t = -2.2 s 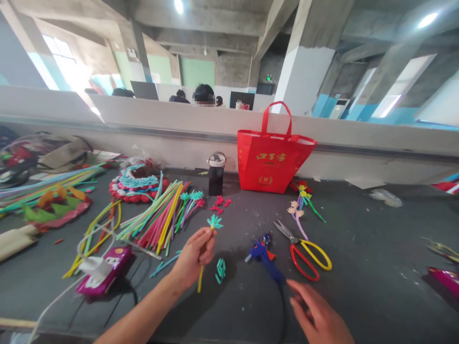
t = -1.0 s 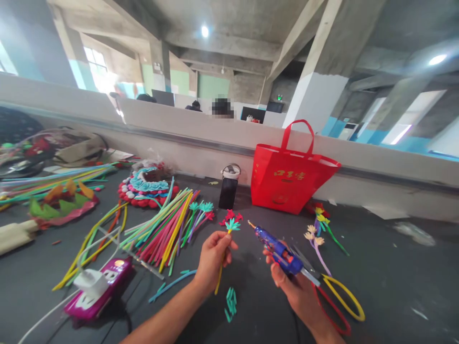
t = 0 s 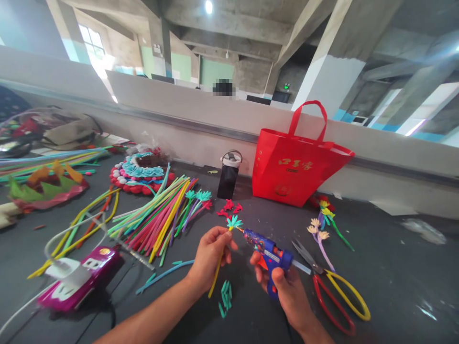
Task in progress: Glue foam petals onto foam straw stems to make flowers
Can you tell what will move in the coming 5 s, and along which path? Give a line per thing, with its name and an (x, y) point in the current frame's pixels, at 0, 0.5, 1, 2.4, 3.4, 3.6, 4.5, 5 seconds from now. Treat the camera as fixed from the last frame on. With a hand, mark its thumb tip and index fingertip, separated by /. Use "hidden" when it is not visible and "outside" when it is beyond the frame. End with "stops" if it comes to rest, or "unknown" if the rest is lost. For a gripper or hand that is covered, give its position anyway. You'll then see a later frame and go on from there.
right hand: (276, 270)/(255, 265) (273, 268)/(258, 268) (270, 266)/(261, 278) (264, 263)/(261, 281) stops

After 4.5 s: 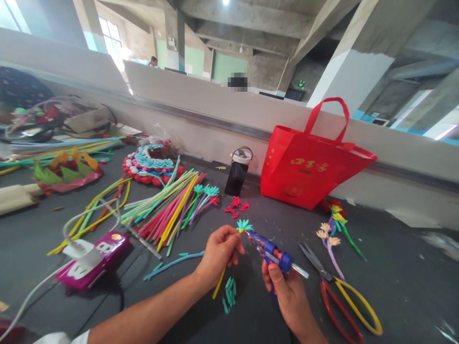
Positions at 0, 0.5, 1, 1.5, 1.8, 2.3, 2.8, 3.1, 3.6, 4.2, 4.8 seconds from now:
teal foam flower on yellow stem: (237, 240) (237, 239) (236, 238) (229, 229) (228, 229) (226, 230) (230, 231) (233, 237) (236, 235) stops
blue hot glue gun: (273, 254) (273, 255) (276, 258) (266, 259) (260, 262) (254, 267) stops
small teal foam petal: hidden hidden hidden hidden hidden hidden hidden (258, 239) (247, 227) stops
left hand: (243, 234)/(239, 239) (241, 234)/(239, 239) (240, 233)/(237, 238) (234, 225)/(231, 229) (232, 223)/(229, 227) (232, 224)/(229, 228) (234, 226)/(232, 230) (239, 231)/(236, 236) (241, 230)/(238, 236) (243, 232)/(240, 238) (244, 234)/(242, 238)
right hand: (270, 265)/(265, 283) (272, 266)/(264, 282) (278, 272)/(264, 276) (261, 263)/(269, 261) (258, 271)/(265, 265) (241, 293)/(238, 293) (233, 302)/(227, 310) (260, 240)/(259, 234) (252, 228)/(251, 227) (249, 226)/(248, 227) (252, 224)/(251, 226)

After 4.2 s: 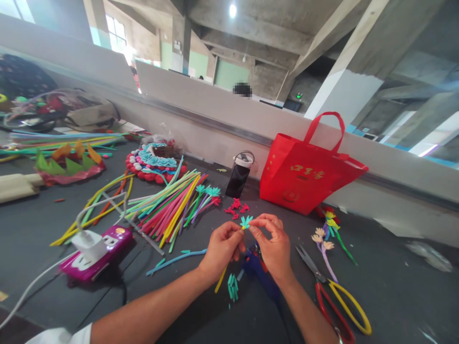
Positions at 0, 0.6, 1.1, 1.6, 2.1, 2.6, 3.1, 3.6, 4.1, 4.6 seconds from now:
right hand: (252, 225)/(251, 226) (255, 223)/(253, 225) (254, 223)/(253, 226) (253, 225)/(252, 227) (254, 225)/(252, 227) (250, 229)/(251, 225) (252, 228)/(252, 229) (258, 224)/(261, 218) (274, 217)/(268, 219) (279, 216)/(276, 232)

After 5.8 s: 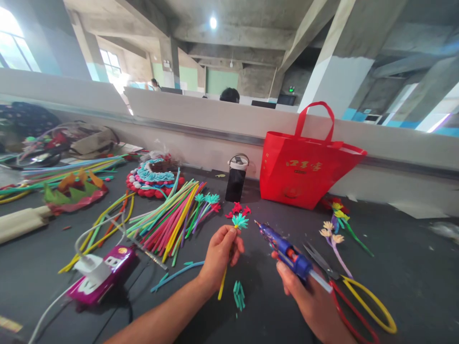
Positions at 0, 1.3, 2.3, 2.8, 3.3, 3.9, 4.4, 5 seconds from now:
blue hot glue gun: (288, 253) (273, 257) (273, 256) (272, 255) (274, 255) (274, 256) (273, 256) (280, 260)
right hand: (283, 270)/(278, 260) (269, 270)/(271, 274) (269, 268)/(270, 272) (269, 268)/(271, 275) (269, 267)/(269, 271) (270, 266)/(269, 270) (268, 266)/(268, 270) (277, 276)/(274, 268)

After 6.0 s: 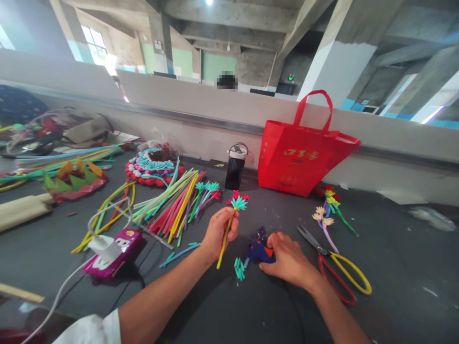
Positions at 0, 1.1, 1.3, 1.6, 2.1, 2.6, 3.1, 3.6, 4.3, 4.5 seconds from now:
teal foam flower on yellow stem: (232, 217) (235, 221) (235, 220) (237, 222) (242, 227) (252, 235) (254, 236) stops
small teal foam petal: hidden hidden hidden hidden (253, 237) (261, 232) (263, 232) (263, 233) hidden hidden
left hand: (234, 210)/(237, 216) (238, 213)/(241, 219) (237, 213)/(241, 219) (239, 214)/(242, 221) (246, 221)/(247, 227) (254, 230)/(255, 237) (257, 233)/(256, 241) (260, 234)/(258, 243) stops
right hand: (264, 260)/(269, 249) (247, 248)/(243, 252) (239, 258)/(235, 256) (235, 262)/(235, 266) (263, 242)/(255, 240) (268, 234)/(267, 231) (268, 234)/(267, 234) (269, 234)/(269, 237) (266, 235)/(268, 233) (266, 236)/(268, 231)

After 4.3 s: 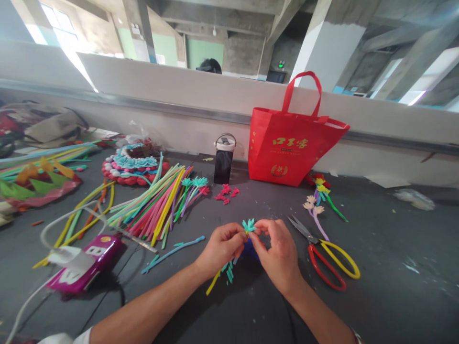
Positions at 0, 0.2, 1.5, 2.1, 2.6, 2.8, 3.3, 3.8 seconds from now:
teal foam flower on yellow stem: (243, 236) (243, 236) (229, 215) (228, 216) (226, 217) stops
left hand: (248, 234)/(246, 243) (249, 235)/(246, 243) (231, 211)/(233, 218) (229, 212)/(226, 216) (228, 213)/(227, 216) (228, 213)/(227, 216) (230, 214)/(228, 218) (230, 215)/(230, 220)
right hand: (254, 232)/(256, 229) (254, 232)/(256, 227) (248, 243)/(252, 259) (249, 241)/(246, 243) (231, 250)/(232, 249) (234, 249)/(235, 249) (231, 261)/(230, 262) (244, 245)/(238, 247)

